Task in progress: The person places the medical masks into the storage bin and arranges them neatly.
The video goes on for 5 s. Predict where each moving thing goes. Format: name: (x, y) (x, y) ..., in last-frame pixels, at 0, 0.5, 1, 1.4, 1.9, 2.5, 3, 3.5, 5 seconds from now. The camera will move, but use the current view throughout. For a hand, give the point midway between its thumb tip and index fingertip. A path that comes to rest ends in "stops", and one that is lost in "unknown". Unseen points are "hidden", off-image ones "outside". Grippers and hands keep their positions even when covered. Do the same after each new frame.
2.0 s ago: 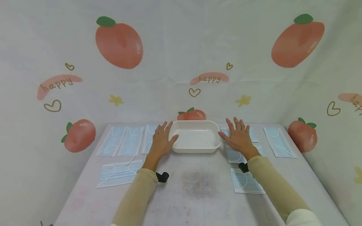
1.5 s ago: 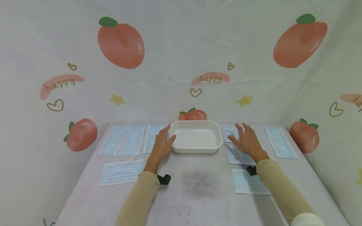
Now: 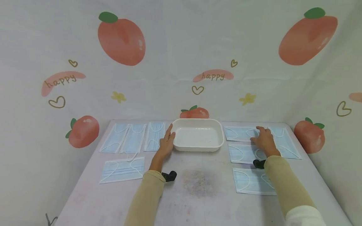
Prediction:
light blue medical mask: (242, 134) (244, 133) (243, 132) (242, 132) (243, 130) (246, 120) (235, 117) (225, 119) (199, 130)
right hand: (255, 133) (257, 135) (259, 132) (260, 131) (261, 127) (265, 117) (255, 113) (245, 115) (214, 125)

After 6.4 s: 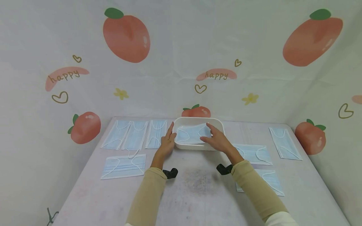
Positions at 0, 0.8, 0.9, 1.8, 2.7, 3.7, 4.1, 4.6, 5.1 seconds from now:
right hand: (203, 131) (206, 131) (208, 131) (226, 134) (247, 142) (260, 151) (261, 151) (264, 148) (267, 146)

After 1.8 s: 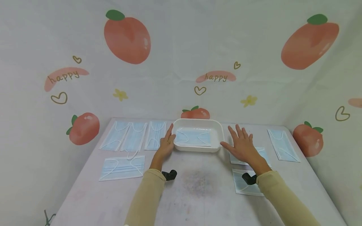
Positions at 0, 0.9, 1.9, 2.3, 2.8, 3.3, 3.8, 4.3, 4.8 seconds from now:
light blue medical mask: (242, 159) (242, 159) (242, 159) (242, 159) (247, 154) (248, 153) (247, 153) (250, 148) (254, 141)
right hand: (225, 135) (246, 144) (258, 152) (260, 153) (263, 150) (266, 148) (266, 148) (268, 140) (273, 132)

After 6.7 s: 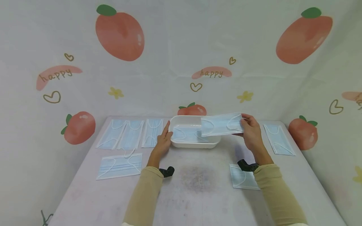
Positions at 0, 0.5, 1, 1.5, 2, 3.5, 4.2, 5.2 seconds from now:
light blue medical mask: (222, 125) (209, 127) (197, 130) (189, 130) (187, 131) (190, 135) stops
right hand: (241, 116) (226, 119) (212, 122) (204, 122) (201, 123) (203, 124) (210, 130) (238, 141)

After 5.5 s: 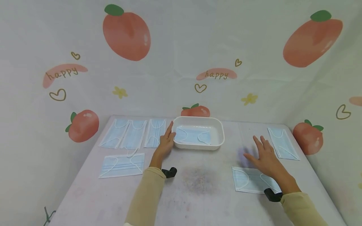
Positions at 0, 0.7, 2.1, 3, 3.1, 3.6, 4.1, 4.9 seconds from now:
light blue medical mask: (255, 180) (255, 180) (255, 180) (256, 177) (255, 176) (256, 169) (254, 166) (250, 156)
right hand: (248, 146) (263, 156) (269, 169) (268, 172) (267, 170) (271, 160) (271, 160) (267, 148)

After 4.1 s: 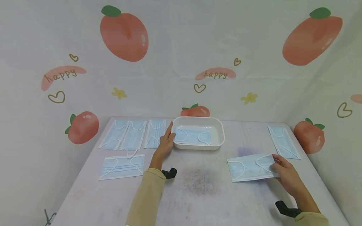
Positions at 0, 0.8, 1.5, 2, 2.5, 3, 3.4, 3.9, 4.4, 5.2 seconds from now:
light blue medical mask: (253, 168) (247, 156) (233, 143) (224, 135) (212, 132) (202, 130) (196, 129) (192, 130) (191, 132) (193, 135)
right hand: (272, 160) (268, 148) (254, 136) (245, 131) (231, 127) (220, 126) (212, 125) (206, 125) (204, 126) (208, 124)

